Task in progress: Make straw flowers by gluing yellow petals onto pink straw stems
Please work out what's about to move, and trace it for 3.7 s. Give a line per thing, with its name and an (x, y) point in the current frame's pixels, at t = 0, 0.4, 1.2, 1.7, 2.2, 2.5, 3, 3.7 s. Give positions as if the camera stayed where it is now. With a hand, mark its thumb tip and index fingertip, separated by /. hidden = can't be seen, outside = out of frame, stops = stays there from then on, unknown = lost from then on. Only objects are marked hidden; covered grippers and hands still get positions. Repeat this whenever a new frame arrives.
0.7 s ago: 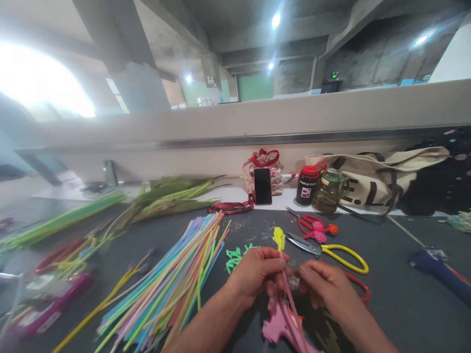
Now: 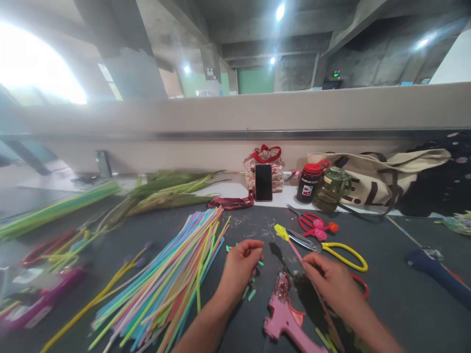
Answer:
pink straw stem with yellow petals: (309, 275) (308, 276) (306, 275) (293, 255) (279, 251) (285, 259) stops
scissors with yellow and red handles: (321, 247) (321, 247) (321, 247) (321, 247) (321, 247) (317, 253) (321, 250) (330, 257)
left hand: (263, 251)/(263, 248) (262, 250)/(263, 253) (269, 258)/(273, 262) (265, 256)/(269, 259) (264, 253)/(267, 257) (263, 252)/(266, 256) (264, 252)/(264, 252) (259, 247)/(257, 246)
right hand: (304, 266)/(304, 275) (303, 264)/(304, 273) (299, 263)/(300, 273) (286, 241)/(287, 247) (278, 244)/(285, 249) (306, 232)/(304, 237) (350, 268)/(344, 256) (357, 277)/(347, 262)

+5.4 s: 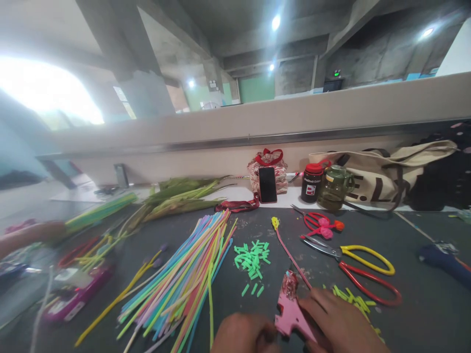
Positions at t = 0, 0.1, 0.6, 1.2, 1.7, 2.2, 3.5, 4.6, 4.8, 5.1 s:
pink hot glue gun: (291, 314) (289, 316) (280, 315) stops
left hand: (269, 349)/(276, 350) (267, 319)/(273, 318) (268, 257)/(270, 254) (263, 256)/(267, 255) (264, 254)/(266, 247) (276, 259)/(278, 254) (253, 251)/(256, 250) (279, 274)/(284, 275) (272, 269)/(278, 274) (232, 246)/(237, 261)
right hand: (314, 333)/(300, 313) (308, 337)/(296, 316) (298, 262)/(298, 266) (300, 257)/(305, 268) (302, 237)/(310, 253) (299, 240)/(296, 253) (313, 230)/(311, 238) (296, 257)/(281, 254) (289, 273)/(278, 254) (308, 249)/(305, 238)

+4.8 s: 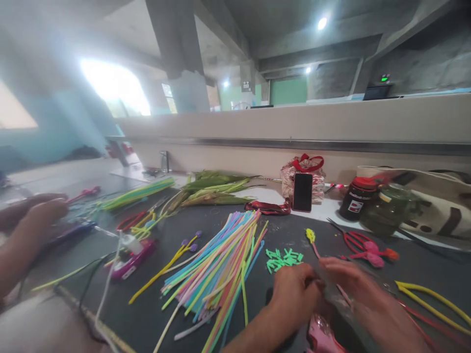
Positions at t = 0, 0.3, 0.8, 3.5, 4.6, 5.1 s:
plain pink straw: hidden hidden hidden hidden (270, 253) (278, 324)
left hand: (317, 285)/(323, 293) (278, 249)/(278, 266) (256, 282)/(249, 287) unknown
right hand: (348, 297)/(330, 271) (364, 274)/(357, 261) (364, 277)/(355, 266) (359, 277)/(351, 270) (367, 279)/(354, 267) (363, 290)/(361, 298)

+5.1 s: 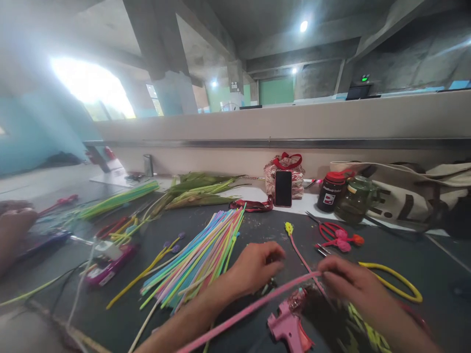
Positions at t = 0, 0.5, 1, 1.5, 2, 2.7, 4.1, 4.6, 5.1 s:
plain pink straw: (247, 311) (262, 247) (248, 267) (296, 235) (262, 233) (269, 251) (294, 258) (299, 261) (292, 259)
left hand: (283, 273)/(288, 269) (275, 266)/(279, 262) unknown
right hand: (322, 272)/(320, 280) (337, 256)/(334, 257) (322, 262)/(321, 266) (319, 260)/(319, 266) (339, 254)/(328, 248) (319, 271)/(320, 279) (303, 274)/(294, 265) (301, 273)/(291, 269) (297, 277)/(288, 264)

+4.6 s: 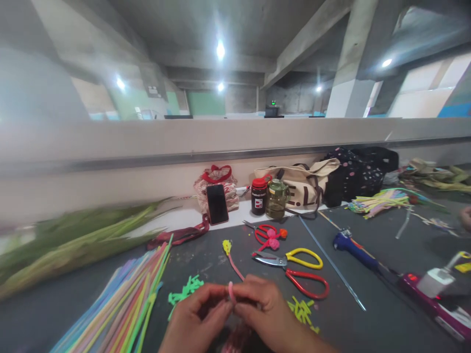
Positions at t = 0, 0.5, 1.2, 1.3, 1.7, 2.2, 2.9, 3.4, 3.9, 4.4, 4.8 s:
plain pink straw: (231, 292) (225, 292) (227, 293) (229, 294) (228, 304) (233, 333) (238, 316) (235, 312) (238, 309) (239, 306) (242, 306)
right hand: (232, 309)/(222, 310) (232, 313)/(221, 302) (232, 309)/(230, 301) (234, 311)/(230, 300) (238, 315)/(229, 307) (241, 339)/(233, 326) (244, 319)/(244, 325) (241, 315)/(235, 309) (243, 308)/(240, 301) (244, 301)/(241, 298) (240, 303)/(243, 310)

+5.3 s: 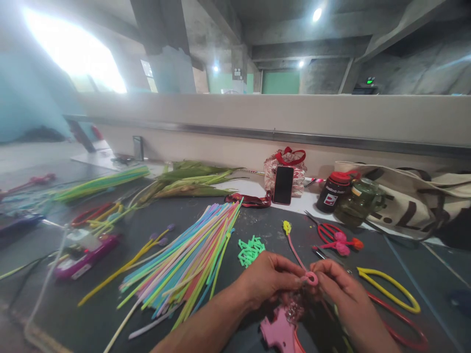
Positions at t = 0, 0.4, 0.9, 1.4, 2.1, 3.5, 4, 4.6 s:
plain pink straw: (310, 279) (312, 277) (306, 281) (300, 276) (305, 277) (302, 273) (297, 275) (297, 283)
left hand: (308, 283)/(306, 281) (302, 287)/(308, 283) (313, 283)/(304, 280) (308, 275)/(299, 276) (303, 278)/(300, 281) (309, 270)/(300, 278) (304, 269)/(299, 283) (311, 274)/(307, 293)
right hand: (313, 274)/(313, 281) (316, 269)/(314, 275) (310, 276)/(308, 284) (311, 279)/(308, 274) (312, 283)/(307, 279) (302, 274)/(302, 277) (309, 270)/(301, 264) (302, 280)/(301, 275)

